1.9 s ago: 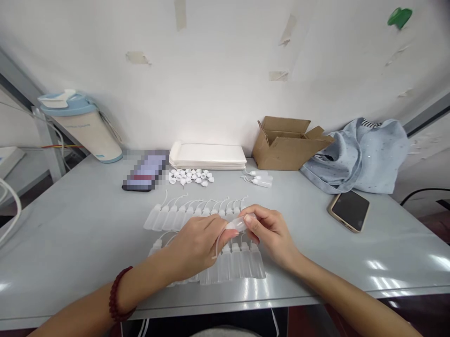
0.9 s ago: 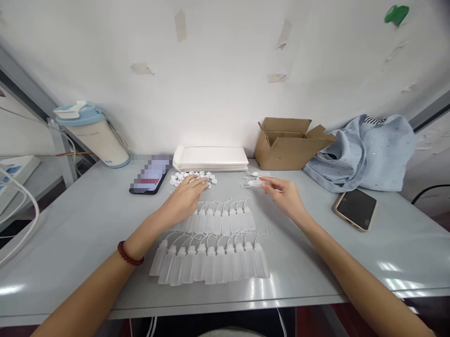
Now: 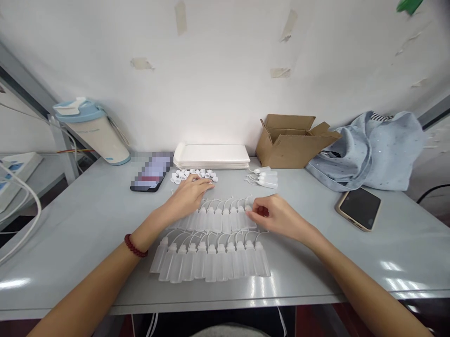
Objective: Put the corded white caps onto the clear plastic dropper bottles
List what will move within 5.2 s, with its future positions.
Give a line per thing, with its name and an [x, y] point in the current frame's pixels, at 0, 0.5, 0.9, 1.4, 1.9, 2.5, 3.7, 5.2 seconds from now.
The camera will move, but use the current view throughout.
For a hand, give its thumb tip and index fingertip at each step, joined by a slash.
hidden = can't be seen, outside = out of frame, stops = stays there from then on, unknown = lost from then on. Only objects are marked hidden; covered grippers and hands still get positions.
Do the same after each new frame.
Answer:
clear plastic dropper bottle: [250, 217] [252, 213] [250, 207] [247, 214] [243, 217] [239, 215] [246, 220] [247, 218]
small white cap: hidden hidden [204, 191] [230, 205] [233, 213] [232, 214] [236, 219] [235, 222]
left hand: [205, 190]/[215, 188] [206, 190]/[213, 193] [206, 191]/[210, 196] [231, 209]/[236, 204] [232, 214]/[239, 211] [232, 211]/[232, 219] [233, 223]/[238, 220] [237, 223]/[229, 247]
right hand: [251, 211]/[259, 219] [254, 214]/[266, 220] [250, 208]/[259, 214] [246, 220]/[238, 217] [243, 218]/[232, 223] [241, 214]/[236, 211] [245, 206]/[244, 211] [246, 217]/[244, 219]

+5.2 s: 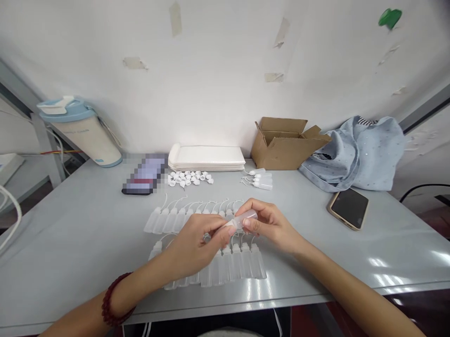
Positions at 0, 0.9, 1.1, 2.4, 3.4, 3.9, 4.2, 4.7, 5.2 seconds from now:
clear plastic dropper bottle: [243, 220] [243, 220] [242, 223] [240, 223] [269, 190] stops
small white cap: [231, 225] [229, 225] [230, 229] [229, 227] [260, 190] stops
small white cap: hidden hidden hidden hidden hidden hidden [183, 190] [204, 195] [225, 207]
left hand: [233, 226]/[224, 250] [234, 227]/[221, 249] [234, 231]/[215, 251] [233, 232]/[223, 240] [182, 185]/[189, 185] [184, 189]/[189, 188] [181, 191]/[187, 191] [207, 196]/[202, 196] [227, 207]/[230, 205]
right hand: [241, 219]/[239, 221] [240, 220]/[238, 218] [239, 223]/[237, 224] [236, 213]/[236, 224] [268, 191]/[266, 189] [242, 210]/[249, 220] [238, 217]/[247, 223] [241, 212]/[250, 220] [234, 222]/[234, 226]

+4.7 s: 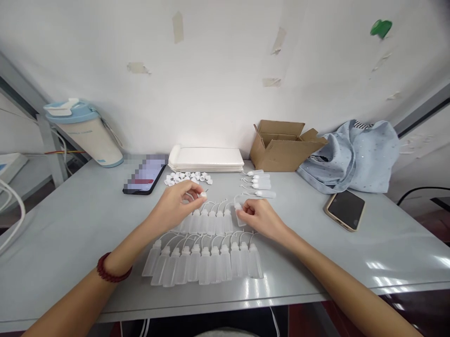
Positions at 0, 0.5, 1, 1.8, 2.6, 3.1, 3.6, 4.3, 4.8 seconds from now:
clear plastic dropper bottle: [240, 214] [234, 226] [233, 226] [231, 216] [235, 218] [235, 219] [238, 220] [234, 221] [238, 228]
small white cap: [203, 195] [223, 207] [226, 210] [224, 214] [225, 216] [226, 217] [227, 218] [228, 220] [230, 227]
left hand: [206, 196]/[202, 196] [225, 206]/[228, 205] [226, 210]/[226, 211] [226, 212]/[226, 218] [227, 213]/[222, 234] [225, 219]/[220, 232] [227, 219]/[221, 235] [226, 218]/[227, 229] [230, 230]/[224, 239]
right hand: [239, 212]/[248, 220] [232, 221]/[232, 226] [231, 220]/[227, 226] [234, 210]/[231, 214] [231, 221]/[230, 217] [235, 212]/[234, 215] [230, 223]/[232, 223] [233, 217]/[238, 230] [233, 212]/[244, 228]

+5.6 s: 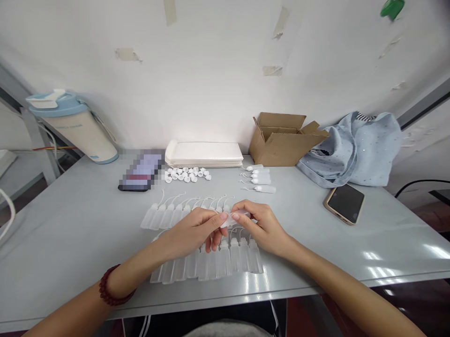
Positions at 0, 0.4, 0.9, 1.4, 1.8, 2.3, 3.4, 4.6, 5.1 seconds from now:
clear plastic dropper bottle: [236, 218] [236, 218] [233, 215] [233, 218] [232, 219] [234, 217] [267, 190] stops
clear plastic dropper bottle: [255, 256] [255, 256] [255, 256] [255, 256] [255, 256] [255, 256] [255, 256] [255, 257] [266, 248]
small white cap: [226, 220] [227, 220] [226, 216] [225, 220] [225, 220] [226, 218] [259, 189] stops
small white cap: hidden hidden hidden hidden hidden hidden hidden [174, 182] [185, 181]
left hand: [230, 215]/[223, 241] [230, 222]/[216, 241] [229, 216]/[214, 240] [231, 220]/[214, 247] [229, 221]/[212, 245] [229, 222]/[217, 229] [172, 183]/[175, 182] [176, 184]/[177, 184] [184, 178]/[188, 177]
right hand: [233, 213]/[231, 220] [233, 210]/[234, 223] [235, 204]/[236, 218] [233, 212]/[229, 219] [232, 210]/[232, 220] [233, 203]/[247, 219] [265, 180]/[264, 177] [256, 252]/[278, 264] [265, 244]/[286, 252]

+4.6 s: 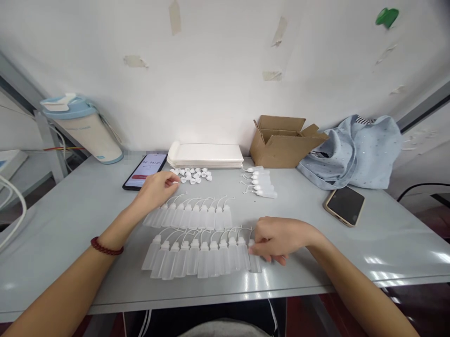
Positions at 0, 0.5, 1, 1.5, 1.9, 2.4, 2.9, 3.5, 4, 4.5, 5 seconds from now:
clear plastic dropper bottle: [254, 255] [265, 247] [239, 214] [232, 217] [235, 219] [236, 216] [237, 215] [234, 216] [232, 216] [233, 215] [232, 219]
small white cap: [176, 182] [187, 181] [215, 202] [225, 210] [225, 214] [226, 213] [225, 214] [223, 215] [224, 215] [224, 216] [224, 219]
left hand: [179, 184]/[179, 184] [186, 178]/[190, 177] [217, 203]/[217, 196] [226, 212]/[223, 206] [227, 216]/[222, 211] [228, 213]/[225, 213] [226, 219]/[230, 214] [231, 217]/[225, 216] [228, 209]/[223, 227] [229, 220]/[229, 216] [226, 214]/[218, 236]
right hand: [255, 251]/[276, 263] [264, 243]/[284, 251] [238, 217]/[239, 221] [228, 224]/[239, 220] [230, 220]/[238, 221] [233, 218]/[240, 219] [233, 219]/[240, 219] [235, 217]/[240, 222] [240, 213]/[241, 224] [236, 217]/[239, 220] [234, 221]/[238, 225]

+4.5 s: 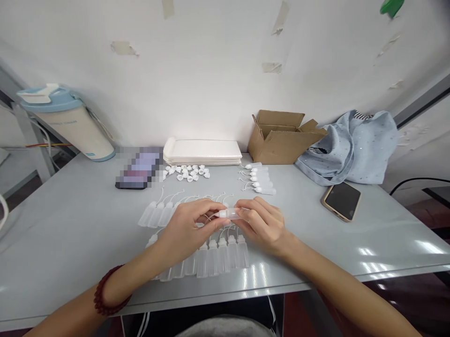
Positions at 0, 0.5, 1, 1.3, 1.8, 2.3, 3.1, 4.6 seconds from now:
clear plastic dropper bottle: [232, 213] [232, 218] [233, 216] [234, 215] [236, 217] [234, 218] [234, 220] [270, 176]
small white cap: [223, 214] [223, 218] [224, 215] [224, 215] [225, 216] [224, 218] [226, 220] [260, 177]
left hand: [229, 218]/[227, 215] [225, 212]/[217, 235] [227, 220]/[224, 218] [227, 216]/[220, 230] [223, 220]/[227, 219] [225, 221]/[224, 226] [227, 221]/[218, 236] [163, 179]/[168, 179]
right hand: [235, 215]/[238, 219] [234, 219]/[238, 223] [233, 220]/[238, 217] [235, 218]/[240, 216] [233, 222]/[238, 215] [233, 222]/[236, 220] [238, 214]/[238, 221] [270, 179]/[268, 177]

